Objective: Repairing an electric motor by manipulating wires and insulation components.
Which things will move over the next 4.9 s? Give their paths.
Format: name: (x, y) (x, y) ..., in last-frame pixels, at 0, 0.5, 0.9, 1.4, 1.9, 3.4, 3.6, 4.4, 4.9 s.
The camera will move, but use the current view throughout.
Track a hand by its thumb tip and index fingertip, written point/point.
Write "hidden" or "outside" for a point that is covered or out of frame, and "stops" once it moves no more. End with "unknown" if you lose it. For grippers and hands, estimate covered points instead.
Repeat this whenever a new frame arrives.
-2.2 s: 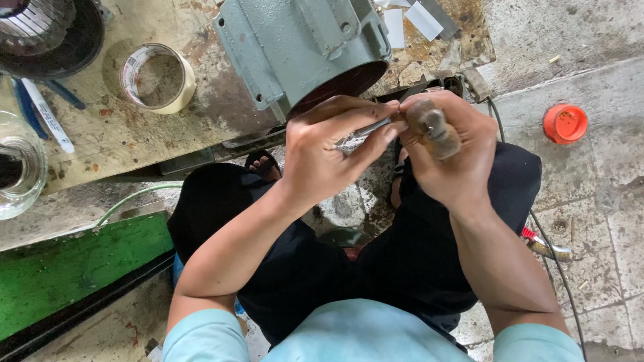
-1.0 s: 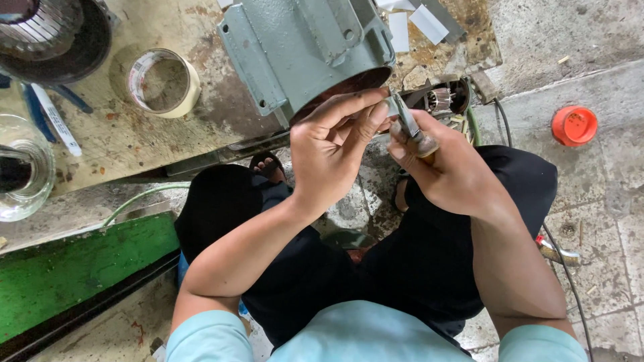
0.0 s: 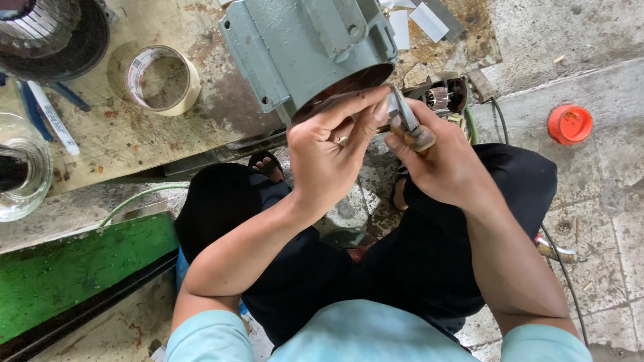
yellow-handled long-nose pliers: (415, 129) (414, 132) (431, 111) (421, 40) (436, 31) stops
white insulation paper piece: (391, 104) (391, 105) (389, 96) (379, 116) (408, 120) (408, 105) (400, 115) (397, 100) (397, 120)
left hand: (382, 109)/(386, 91) (382, 110)/(385, 91) (380, 111)/(379, 85) (369, 108)/(368, 71) (394, 132)/(397, 110) (397, 122)/(379, 90) (395, 124)/(394, 105) (392, 123)/(381, 90) (386, 124)/(385, 101)
right hand: (387, 141)/(383, 106) (386, 136)/(378, 98) (405, 129)/(416, 70) (402, 47)/(423, 45) (418, 116)/(436, 108) (407, 111)/(426, 80) (399, 114)/(416, 105) (399, 103)/(415, 63) (395, 119)/(409, 106)

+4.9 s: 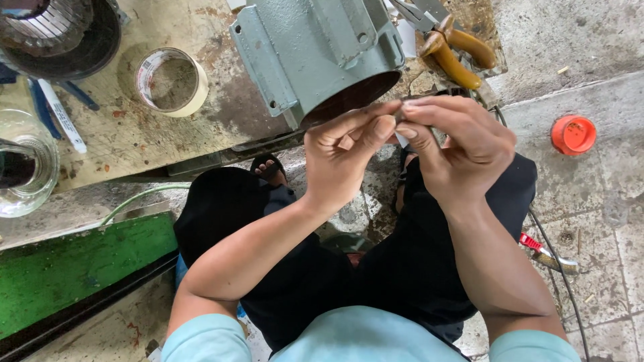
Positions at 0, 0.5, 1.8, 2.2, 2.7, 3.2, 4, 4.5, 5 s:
grey motor housing: (317, 55) (317, 55) (321, 47) (324, 46) (326, 43) (324, 43) (315, 49) (310, 58) (310, 58)
white insulation paper piece: (401, 126) (405, 139) hidden hidden hidden hidden hidden hidden hidden
left hand: (389, 130)/(389, 106) (397, 153)/(395, 132) (322, 77)/(244, 1) (327, 80)/(249, 5) (328, 77)/outside (318, 82)/outside (299, 78)/outside (273, 70)/outside (369, 163)/(387, 159)
right hand: (398, 125)/(413, 112) (403, 158)/(414, 132) (353, 81)/(354, 84) (352, 77)/(360, 62) (356, 92)/(365, 83) (352, 87)/(364, 84) (435, 36)/(414, 55) (383, 73)/(394, 57) (397, 99)/(391, 80)

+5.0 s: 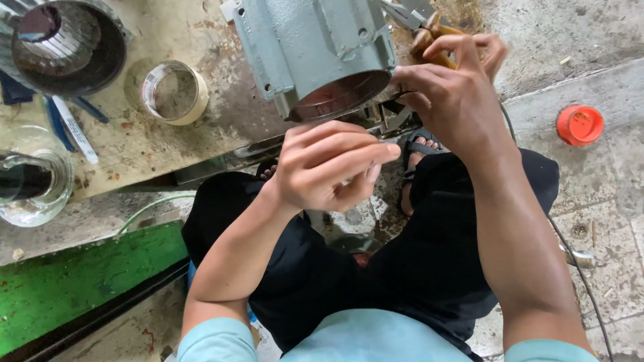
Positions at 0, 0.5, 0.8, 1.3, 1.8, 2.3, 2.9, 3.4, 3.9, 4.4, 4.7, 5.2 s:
yellow-handled long-nose pliers: (431, 32) (431, 32) (431, 32) (431, 32) (431, 32) (431, 32) (431, 32) (431, 32) (431, 32) (432, 34) (465, 103) (397, 138)
white insulation paper piece: hidden (381, 102) (395, 143) (391, 131) (394, 127) (378, 120) (385, 118) (378, 121) (384, 130) (372, 105) (362, 114) (351, 114)
left hand: (374, 154)/(392, 148) (374, 153)/(392, 145) (390, 149)/(399, 134) (382, 135)/(384, 114) (381, 135)/(385, 112) (392, 130)/(381, 105) (381, 122)/(377, 101) (376, 122)/(379, 110) (381, 130)/(384, 121) (374, 121)/(370, 90) (361, 129)/(358, 101) (361, 127)/(355, 100)
right hand: (399, 94)/(392, 76) (388, 105)/(381, 96) (412, 132)/(414, 122) (403, 133)/(396, 126) (397, 124)/(400, 114) (394, 111)/(403, 103) (393, 123)/(395, 114) (379, 123)/(388, 116) (388, 136)/(391, 129) (425, 39)/(432, 1) (423, 122)/(428, 90) (381, 153)/(383, 115)

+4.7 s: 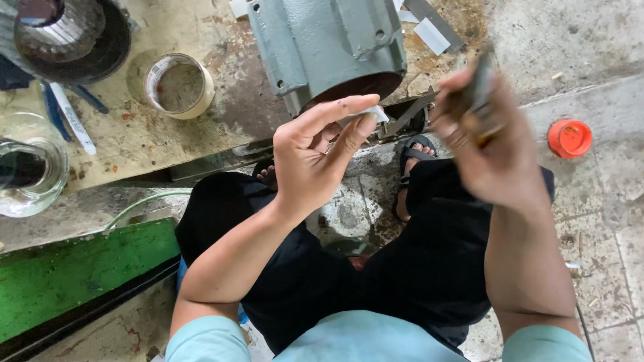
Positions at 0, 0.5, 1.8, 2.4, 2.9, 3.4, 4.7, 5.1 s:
yellow-handled long-nose pliers: (478, 106) (406, 139) (469, 127) (458, 137) (435, 134) (433, 137) (481, 91) (430, 43)
white insulation paper piece: (373, 114) (360, 114) (404, 133) (406, 122) (399, 115) hidden (386, 106) (393, 121)
left hand: (372, 129)/(370, 101) (371, 127)/(367, 100) (396, 140)/(403, 122) (395, 137)/(399, 115) (393, 121)/(387, 105) (389, 123)/(385, 110) (377, 115)/(381, 89) (381, 116)/(396, 87)
right hand: (431, 124)/(440, 92) (387, 154)/(391, 116) (416, 139)/(417, 130) (409, 128)/(416, 121) (396, 124)/(405, 115) (399, 127)/(405, 116) (445, 93)/(458, 107) (413, 63)/(433, 40)

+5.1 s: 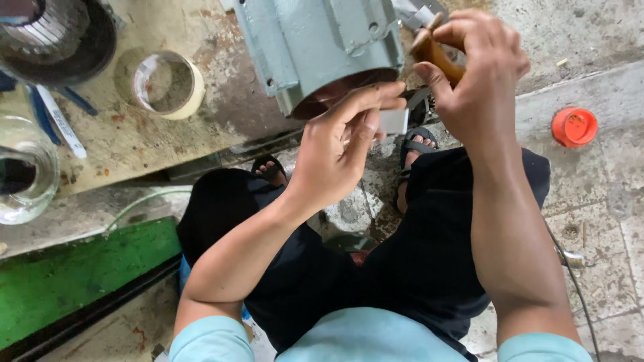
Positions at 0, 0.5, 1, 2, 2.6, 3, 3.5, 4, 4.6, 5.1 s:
white insulation paper piece: (392, 122) (388, 154) (402, 114) (389, 112) (401, 122) (406, 120) (411, 118) (390, 112) (390, 137) (350, 86)
left hand: (380, 117)/(396, 88) (392, 133)/(403, 91) (398, 131)/(396, 107) (384, 124)/(386, 101) (397, 129)/(395, 108) (394, 132)/(390, 106) (400, 131)/(401, 113) (384, 134)/(377, 95) (386, 149)/(373, 128) (338, 89)/outside
right hand: (413, 63)/(434, 39) (395, 155)/(401, 153) (399, 111)/(420, 104) (392, 128)/(401, 94) (403, 117)/(416, 112) (404, 115)/(423, 104) (422, 120)/(410, 101) (378, 137)/(391, 114) (390, 155)/(398, 126) (362, 88)/(357, 85)

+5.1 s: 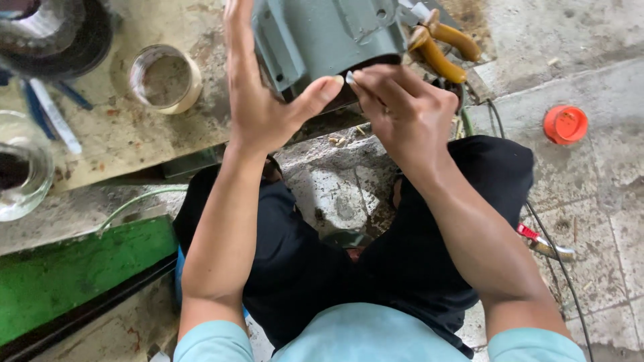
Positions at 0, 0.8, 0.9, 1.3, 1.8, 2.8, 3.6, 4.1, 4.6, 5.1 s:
grey motor housing: (327, 38) (332, 34) (334, 32) (336, 35) (334, 35) (338, 34) (331, 19) stops
white insulation paper piece: hidden hidden hidden hidden hidden hidden hidden (431, 48) (397, 116) (390, 118)
left hand: (339, 79)/outside (337, 82)/(267, 3) (337, 82)/(269, 3) (341, 82)/(268, 5) (336, 83)/(269, 8) (324, 83)/outside (319, 104)/(267, 49) (376, 116)/(354, 71) (388, 126)/(392, 106) (390, 125)/(389, 100)
right hand: (361, 79)/(357, 76) (362, 62)/(364, 43) (359, 61)/(366, 43) (360, 72)/(368, 45) (359, 69)/(372, 32) (440, 9)/(438, 21) unknown

